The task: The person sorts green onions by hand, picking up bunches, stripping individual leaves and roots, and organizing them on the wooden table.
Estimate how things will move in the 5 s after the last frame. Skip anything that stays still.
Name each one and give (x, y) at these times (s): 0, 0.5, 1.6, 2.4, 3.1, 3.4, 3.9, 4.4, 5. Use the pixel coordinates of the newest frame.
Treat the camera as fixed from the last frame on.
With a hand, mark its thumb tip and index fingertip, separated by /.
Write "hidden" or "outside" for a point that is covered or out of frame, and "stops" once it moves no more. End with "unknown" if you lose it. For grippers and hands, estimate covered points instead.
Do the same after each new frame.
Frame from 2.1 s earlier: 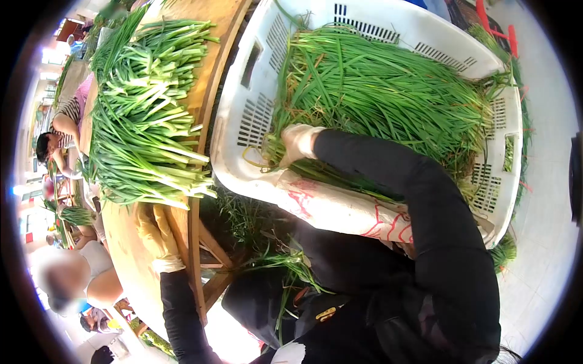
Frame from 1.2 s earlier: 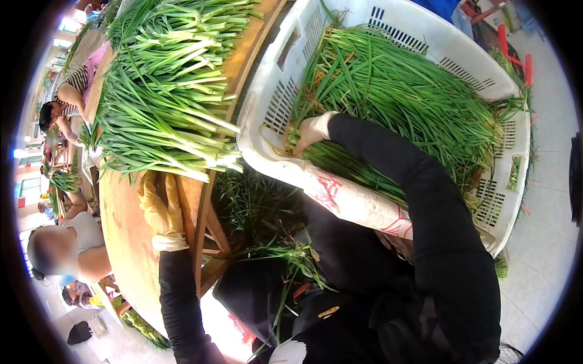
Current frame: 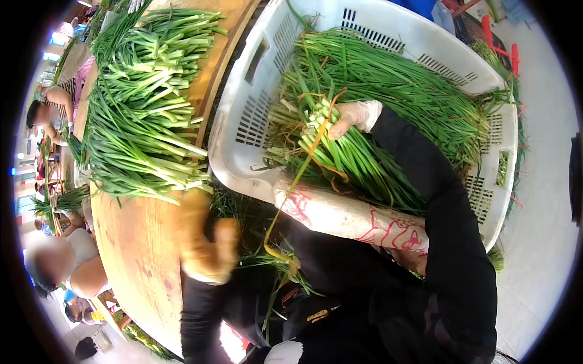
bunch of green onions: (353, 153) (348, 183) (560, 212) hidden (145, 311) (143, 299) (143, 316) (146, 304) (140, 309)
left hand: (224, 210)/(184, 183) (330, 125)/(320, 118) (451, 328)/(446, 271) unknown
right hand: (331, 137)/(315, 131) (320, 181)/(314, 122) unknown

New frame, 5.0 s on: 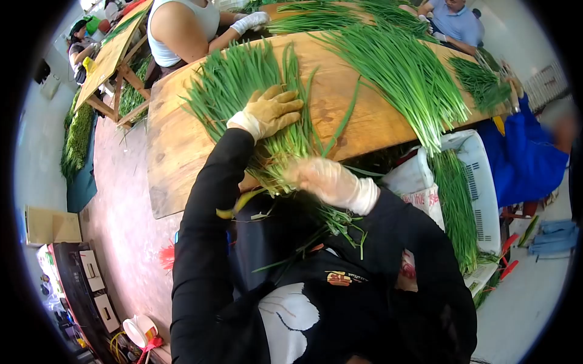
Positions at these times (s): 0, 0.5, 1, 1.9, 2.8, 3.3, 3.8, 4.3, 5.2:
bunch of green onions: (260, 109) (269, 110) (269, 109) (252, 113) (254, 119) (260, 123) (281, 91) (300, 66) (304, 84)
left hand: (295, 119)/(298, 103) (316, 128)/(331, 110) (309, 141)/(317, 113) (292, 133)/(300, 113) (209, 132)/(196, 116) (240, 85)/(236, 96) (282, 11)/outside outside (146, 19)/outside
right hand: (301, 190)/(294, 186) (344, 181)/(334, 140) (335, 176)/(329, 159) (311, 189)/(293, 157) (375, 215)/(365, 206) (257, 85)/(262, 95) (274, 59)/(262, 33) (269, 23)/outside outside

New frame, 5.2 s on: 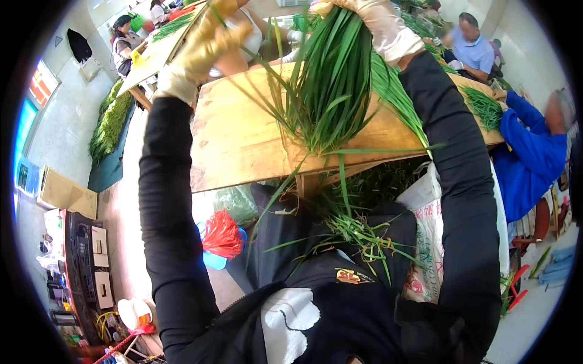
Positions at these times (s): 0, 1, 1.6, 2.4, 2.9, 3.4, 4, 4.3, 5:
bunch of green onions: (330, 82) (350, 88) (360, 103) (402, 89) (463, 223) (456, 254) (430, 222) (434, 219) (450, 198)
handful of stripped leaves and roots: hidden hidden hidden hidden (350, 218) (353, 232) (374, 226) (354, 225) (357, 223)
single green onion stalk: hidden hidden hidden hidden hidden (343, 206) (403, 164) (440, 169) (462, 159)
left hand: (246, 27)/outside (390, 61)/(373, 0) (379, 60)/(376, 31) (388, 128)/(368, 59) (331, 226)/(331, 223) (351, 235)/(354, 235) (381, 187)/(381, 201) (358, 211)/(359, 212) (342, 147)/(349, 131)
right hand: outside outside (361, 10)/outside (435, 28)/(412, 38) (552, 203)/(544, 219) (532, 251)/(521, 268) (441, 190)/(427, 182) (455, 181)/(443, 151) (474, 160)/(463, 147)

